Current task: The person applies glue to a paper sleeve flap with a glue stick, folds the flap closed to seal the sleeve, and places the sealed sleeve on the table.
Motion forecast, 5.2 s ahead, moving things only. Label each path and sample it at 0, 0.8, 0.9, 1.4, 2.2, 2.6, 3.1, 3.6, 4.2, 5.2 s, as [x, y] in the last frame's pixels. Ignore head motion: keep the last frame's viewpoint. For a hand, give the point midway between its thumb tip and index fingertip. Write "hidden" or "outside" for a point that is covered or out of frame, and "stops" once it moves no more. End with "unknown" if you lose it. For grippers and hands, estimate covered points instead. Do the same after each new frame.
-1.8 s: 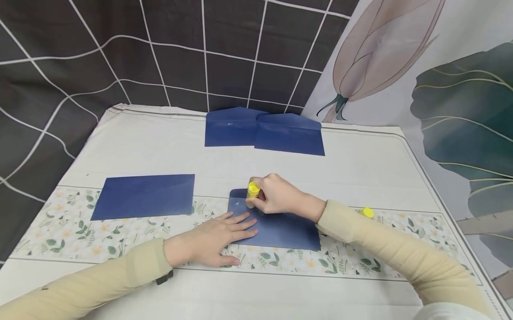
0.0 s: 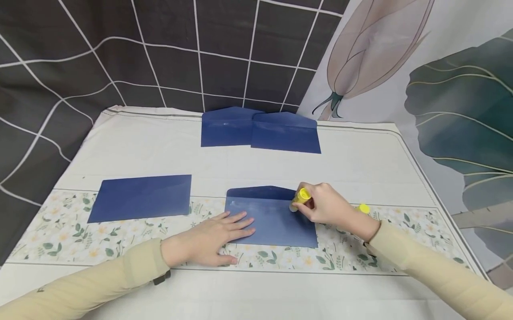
yellow glue stick: [301, 198] [310, 197] [309, 197] [317, 199] [310, 186] [295, 168] [284, 173] [282, 180] [279, 188] [276, 194]
right hand: [299, 204] [307, 204] [307, 204] [315, 207] [311, 190] [297, 172] [286, 173] [284, 180] [282, 188] [278, 195]

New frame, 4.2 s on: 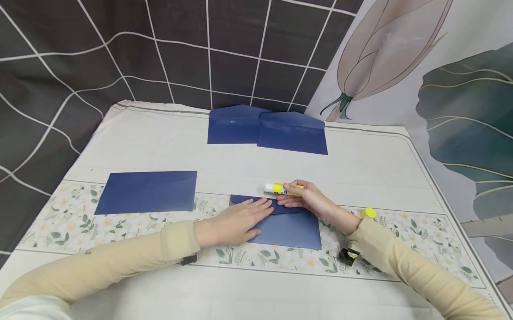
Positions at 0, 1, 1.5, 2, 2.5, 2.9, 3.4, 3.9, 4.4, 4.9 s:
yellow glue stick: [284, 188] [281, 194] [282, 195] [288, 195] [294, 195] [294, 197] [303, 197] [304, 197] [290, 199] [288, 201]
left hand: [270, 222] [272, 227] [270, 226] [252, 223] [242, 221] [242, 221] [242, 220] [251, 213] [267, 232] [265, 232]
right hand: [287, 188] [283, 195] [283, 196] [290, 196] [298, 197] [298, 198] [307, 199] [308, 199] [294, 200] [292, 202]

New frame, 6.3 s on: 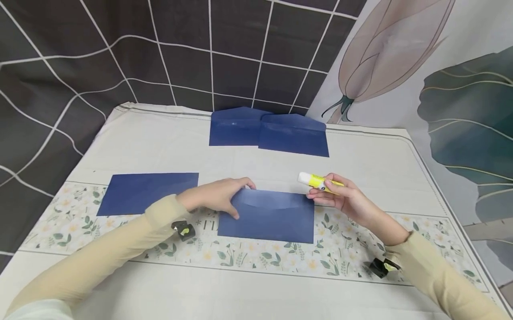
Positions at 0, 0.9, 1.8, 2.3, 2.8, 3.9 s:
yellow glue stick: [320, 182] [322, 194] [320, 206] [321, 209] [318, 204] [313, 206]
blue paper envelope: [268, 214] [180, 195] [160, 194] stops
left hand: [250, 205] [172, 185] [151, 185] [159, 184] [210, 157] [266, 119]
right hand: [327, 185] [330, 197] [327, 209] [326, 212] [323, 208] [317, 210]

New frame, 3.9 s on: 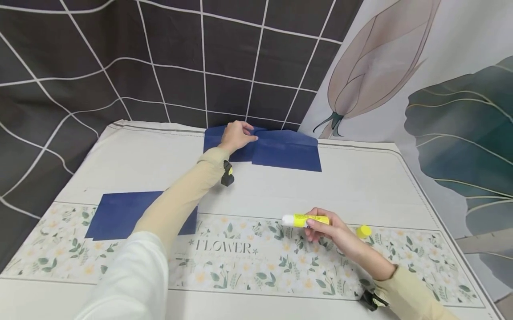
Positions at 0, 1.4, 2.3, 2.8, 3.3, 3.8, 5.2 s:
yellow glue stick: [305, 220] [309, 231] [308, 231] [309, 231] [312, 232] [315, 231] [317, 228]
blue paper envelope: [286, 152] [288, 151] [286, 148] [280, 146] [267, 168] [260, 207] [262, 226]
left hand: [258, 134] [261, 133] [259, 126] [251, 120] [236, 139] [226, 176] [229, 193]
right hand: [310, 225] [313, 234] [312, 234] [314, 234] [317, 235] [321, 235] [323, 231]

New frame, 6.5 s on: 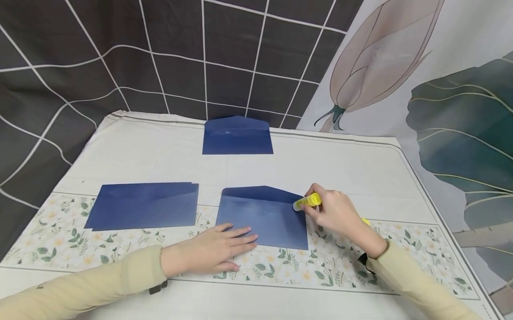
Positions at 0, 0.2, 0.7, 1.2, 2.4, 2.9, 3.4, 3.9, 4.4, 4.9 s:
yellow glue stick: [308, 202] [307, 200] [306, 199] [296, 197] [265, 193] [252, 190] [239, 190] [229, 190] [230, 195] [240, 196]
right hand: [309, 205] [308, 203] [305, 203] [294, 202] [264, 199] [251, 196] [237, 196] [226, 197] [227, 201] [237, 202]

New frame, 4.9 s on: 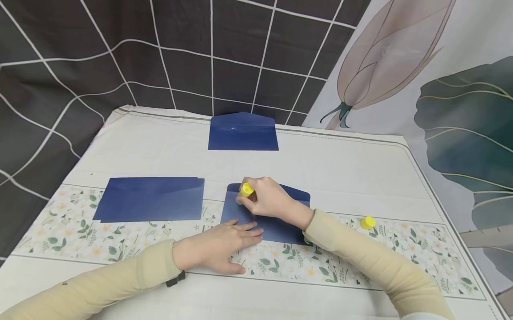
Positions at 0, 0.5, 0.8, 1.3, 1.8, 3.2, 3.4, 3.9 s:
yellow glue stick: [245, 192] [256, 194] [263, 195] [272, 195] [283, 197] [315, 200] [309, 198] [293, 195]
right hand: [243, 198] [254, 200] [260, 200] [269, 200] [280, 201] [311, 205] [306, 203] [290, 200]

